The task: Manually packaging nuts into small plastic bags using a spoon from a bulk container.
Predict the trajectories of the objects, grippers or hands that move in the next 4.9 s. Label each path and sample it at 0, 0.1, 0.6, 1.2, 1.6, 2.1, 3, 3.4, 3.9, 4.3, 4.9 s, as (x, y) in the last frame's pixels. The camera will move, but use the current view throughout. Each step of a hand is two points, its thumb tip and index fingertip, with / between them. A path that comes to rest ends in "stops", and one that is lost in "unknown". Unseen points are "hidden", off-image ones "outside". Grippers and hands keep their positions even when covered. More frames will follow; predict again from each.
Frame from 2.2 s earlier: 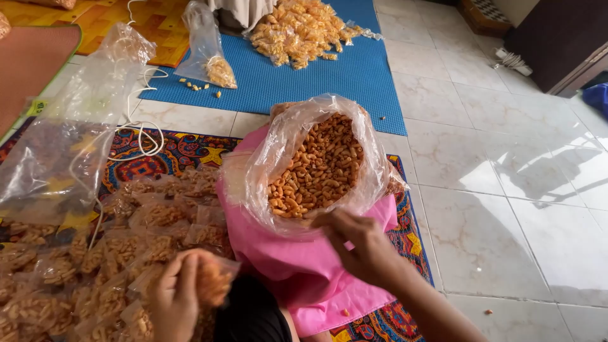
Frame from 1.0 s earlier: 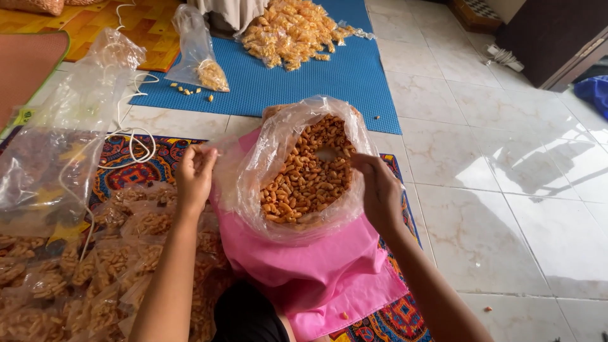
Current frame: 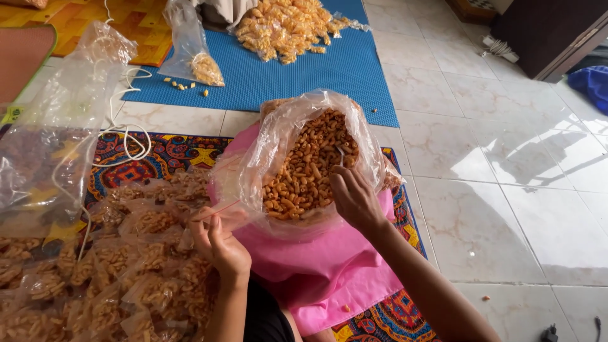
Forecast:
metal spoon: (341, 158) (330, 167) (368, 152) (407, 241) (392, 241) (378, 215) (355, 172) (337, 176) (347, 166) (370, 154) (370, 149)
small clear zip bag: (228, 215) (232, 218) (268, 212) (297, 237) (303, 247) (299, 238) (273, 228) (253, 224) (281, 199) (301, 187) (305, 188)
left hand: (216, 214)/(214, 209) (223, 221)/(216, 210) (262, 210)/(269, 210) (304, 243)/(305, 238) (300, 247)/(306, 242) (301, 242)/(302, 224) (261, 222)/(274, 201) (239, 211)/(251, 192) (272, 175)/(284, 164) (291, 160)/(303, 167) (295, 160)/(306, 164)
right hand: (331, 180)/(331, 181) (325, 185)/(322, 184) (430, 156)/(407, 151) (325, 249)/(319, 235) (315, 252)/(321, 251) (315, 243)/(312, 240) (372, 152)/(359, 154) (362, 173)/(353, 172) (391, 161)/(376, 160) (422, 146)/(408, 145) (416, 140)/(398, 140)

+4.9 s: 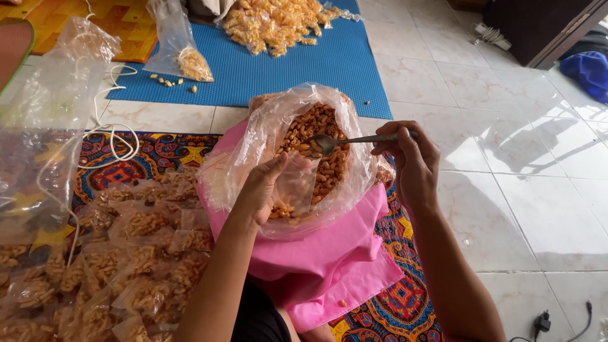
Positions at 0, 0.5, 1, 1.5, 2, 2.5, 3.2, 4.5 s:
metal spoon: (359, 141) (344, 143) (344, 142) (333, 149) (334, 155) (333, 167) (327, 169) (332, 148)
small clear zip bag: (295, 182) (299, 186) (296, 180) (295, 181) (296, 181) (265, 177) (260, 181) (281, 181)
left hand: (284, 153)/(296, 158) (284, 160)/(296, 165) (284, 159)/(295, 166) (280, 160)/(289, 170) (296, 163)/(302, 182) (252, 160)/(264, 148) (250, 160)/(258, 154) (266, 163)/(280, 166)
right hand: (405, 130)/(387, 131) (399, 131)/(379, 135) (399, 138)/(380, 141) (386, 147)/(370, 150) (386, 142)/(370, 148) (359, 152)/(347, 161) (373, 159)/(357, 164) (394, 149)/(372, 149)

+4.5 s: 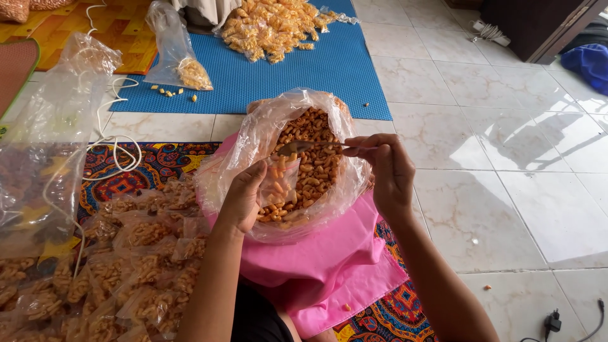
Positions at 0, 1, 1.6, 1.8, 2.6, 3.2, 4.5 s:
metal spoon: (325, 145) (344, 136) (319, 173) (319, 170) (316, 147) (314, 162) (335, 150)
small clear zip bag: (278, 181) (270, 171) (252, 174) (254, 174) (280, 179) (287, 186) (267, 179)
left hand: (263, 163)/(277, 165) (252, 155)/(268, 147) (237, 154)/(250, 146) (240, 155)/(252, 151) (270, 154)/(284, 163) (277, 163)/(292, 153) (255, 163)/(263, 147)
right hand: (387, 144)/(365, 145) (410, 134)/(386, 133) (350, 159)/(335, 164) (359, 157)/(341, 160) (378, 146)/(354, 147) (360, 156)/(343, 159) (403, 146)/(373, 148)

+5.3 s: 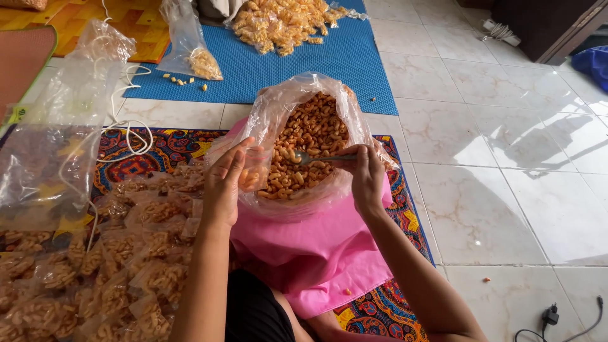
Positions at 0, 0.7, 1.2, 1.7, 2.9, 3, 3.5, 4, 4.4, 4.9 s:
metal spoon: (325, 159) (333, 127) (321, 128) (337, 133) (419, 196) (416, 195) (375, 166) (342, 190) (324, 172) (325, 171)
small clear zip bag: (254, 168) (286, 166) (287, 164) (290, 167) (247, 285) (236, 293) (268, 310) (261, 241) (269, 202) (274, 184)
left hand: (241, 149)/(248, 135) (272, 144)/(284, 145) (274, 142)/(283, 151) (275, 144)/(285, 147) (220, 253)/(245, 229) (208, 270)/(232, 239) (239, 296)/(260, 246) (238, 219)/(257, 200) (253, 185)/(263, 171) (258, 170)/(262, 158)
right hand: (366, 147)/(347, 149) (389, 111)/(366, 116) (376, 115)/(352, 120) (405, 129)/(378, 131) (497, 173)/(465, 181) (495, 167)/(461, 176) (410, 140)/(402, 144) (359, 163)/(350, 176) (356, 154)/(348, 161) (363, 156)/(353, 161)

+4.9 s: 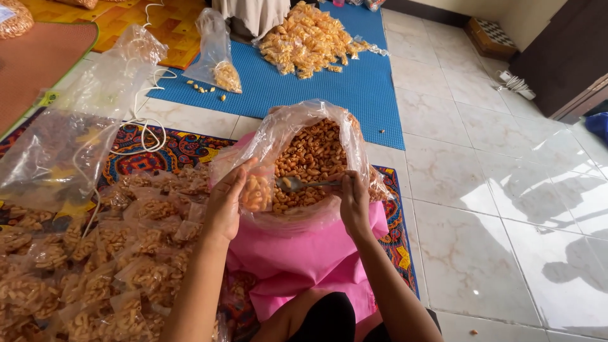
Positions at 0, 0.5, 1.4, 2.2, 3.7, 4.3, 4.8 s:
metal spoon: (310, 184) (308, 187) (337, 156) (325, 186) (335, 153) (320, 152) (318, 150)
small clear zip bag: (257, 188) (270, 171) (281, 189) (263, 174) (289, 188) (298, 182) (293, 182)
left hand: (242, 173)/(250, 162) (262, 157)/(267, 145) (273, 163)/(285, 164) (250, 152)/(261, 149) (283, 161)/(290, 162) stops
right hand: (349, 175)/(338, 178) (341, 181)/(331, 184) (389, 147)/(375, 150) (376, 167)/(360, 175) (380, 136)/(362, 136) (347, 125)/(334, 130) (354, 123)/(339, 130)

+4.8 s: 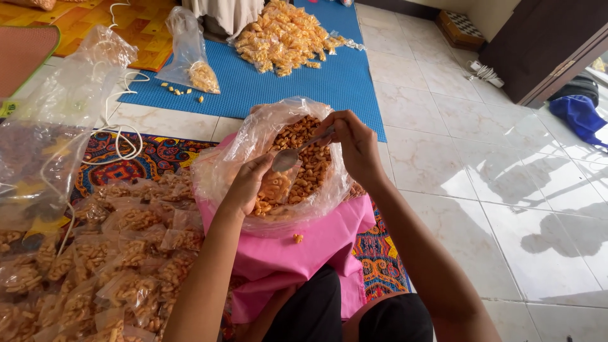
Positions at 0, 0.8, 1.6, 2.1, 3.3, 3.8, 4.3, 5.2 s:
metal spoon: (304, 147) (308, 154) (364, 261) hidden (306, 127) (305, 148) (321, 155) (300, 172)
small clear zip bag: (278, 181) (281, 185) (265, 178) (270, 186) (275, 183) (274, 187) (260, 186) (251, 186)
single nut piece: (298, 238) (298, 238) (287, 239) (301, 167) hidden hidden hidden hidden
left hand: (270, 157)/(277, 160) (276, 160)/(287, 160) (252, 158)/(267, 150) (264, 163)/(273, 168) (266, 163)/(282, 166) (264, 173)/(276, 171) (271, 173)/(268, 172) (239, 155)/(260, 165)
right hand: (338, 119)/(324, 126) (342, 139)/(326, 144) (288, 243)/(290, 235) (300, 169)/(296, 162) (340, 108)/(327, 115) (336, 130)/(325, 138) (355, 131)/(341, 135) (342, 161)/(328, 161)

